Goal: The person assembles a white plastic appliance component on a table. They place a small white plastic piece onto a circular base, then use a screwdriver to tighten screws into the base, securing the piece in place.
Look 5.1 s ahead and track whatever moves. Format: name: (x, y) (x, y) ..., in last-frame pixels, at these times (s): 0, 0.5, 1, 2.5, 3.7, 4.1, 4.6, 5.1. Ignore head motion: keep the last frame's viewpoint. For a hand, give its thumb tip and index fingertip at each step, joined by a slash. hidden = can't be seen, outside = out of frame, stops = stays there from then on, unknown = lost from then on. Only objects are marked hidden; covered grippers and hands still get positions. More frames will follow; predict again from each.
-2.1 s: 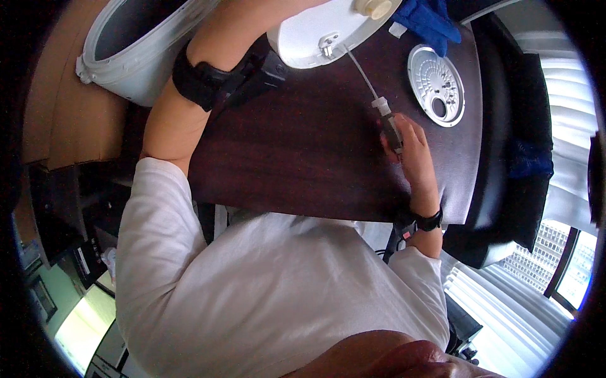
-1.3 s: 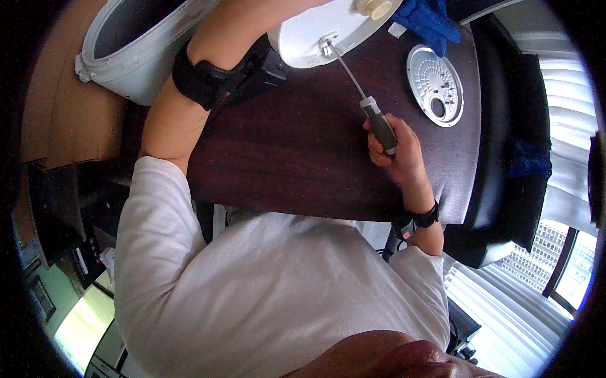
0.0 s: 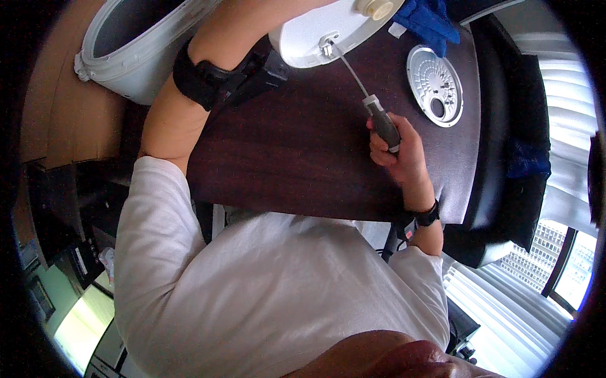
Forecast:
gray-handled screwdriver: (370, 100) (370, 100) (370, 101) (382, 90) (384, 83) stops
right hand: (391, 116)/(370, 125) (391, 117)/(371, 126) (392, 117)/(371, 126) (394, 106)/(402, 98) (421, 104)/(409, 98) (427, 109)/(406, 99) (424, 107)/(404, 99) (421, 110)/(406, 99)

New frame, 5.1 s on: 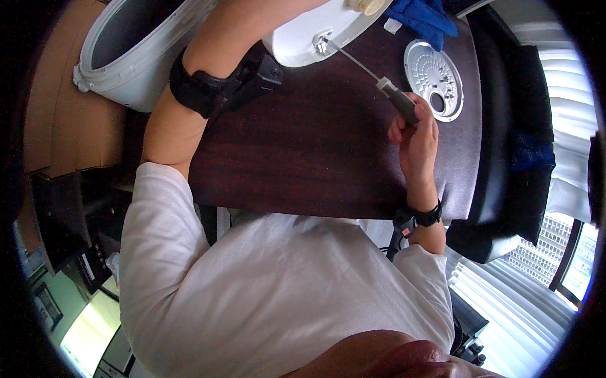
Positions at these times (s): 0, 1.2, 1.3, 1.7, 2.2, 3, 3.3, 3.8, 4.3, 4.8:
gray-handled screwdriver: (382, 83) (380, 84) (380, 83) (379, 82) (374, 88) (371, 91) (381, 89) (436, 99) (437, 116) (440, 116)
right hand: (419, 105)/(403, 95) (417, 107)/(406, 97) (417, 107)/(407, 97) (410, 112)/(408, 98) (390, 125)/(397, 102) (380, 114)/(389, 96) (389, 114)/(396, 96) (440, 121)/(441, 109) (444, 129)/(442, 122) (444, 130)/(442, 123)

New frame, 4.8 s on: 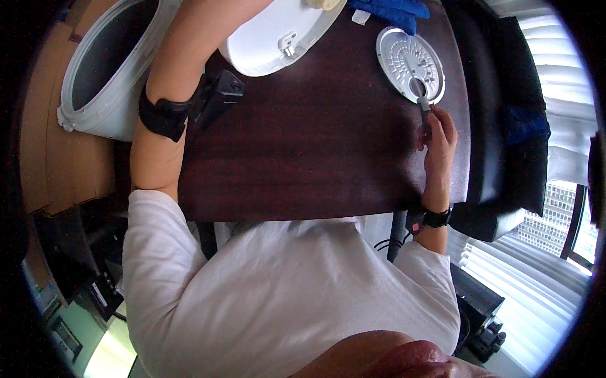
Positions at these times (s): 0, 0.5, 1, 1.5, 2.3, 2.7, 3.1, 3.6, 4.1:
gray-handled screwdriver: (422, 101) (429, 104) (436, 102) (430, 111) (411, 101) (412, 109) (416, 123) (422, 111) (420, 110)
right hand: (427, 114)/(425, 108) (438, 116)/(435, 110) (452, 113)/(440, 109) (442, 116)/(434, 116) (420, 109)/(412, 108) (420, 119)/(411, 117) (429, 130)/(418, 134) (433, 116)/(423, 123) (425, 119)/(417, 118)

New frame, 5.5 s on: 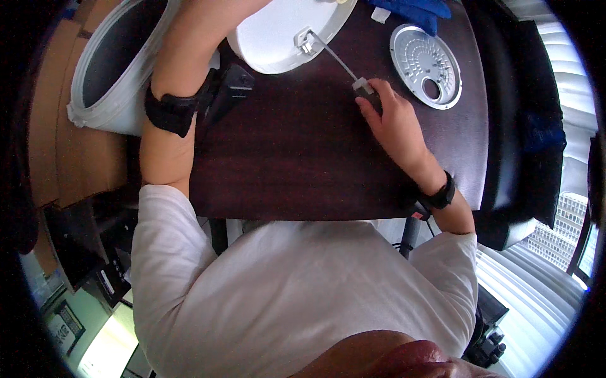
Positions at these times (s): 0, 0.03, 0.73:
gray-handled screwdriver: (359, 83) (360, 82) (370, 74)
right hand: (360, 100)/(370, 85) (361, 99)/(371, 84) (400, 78)/(385, 82)

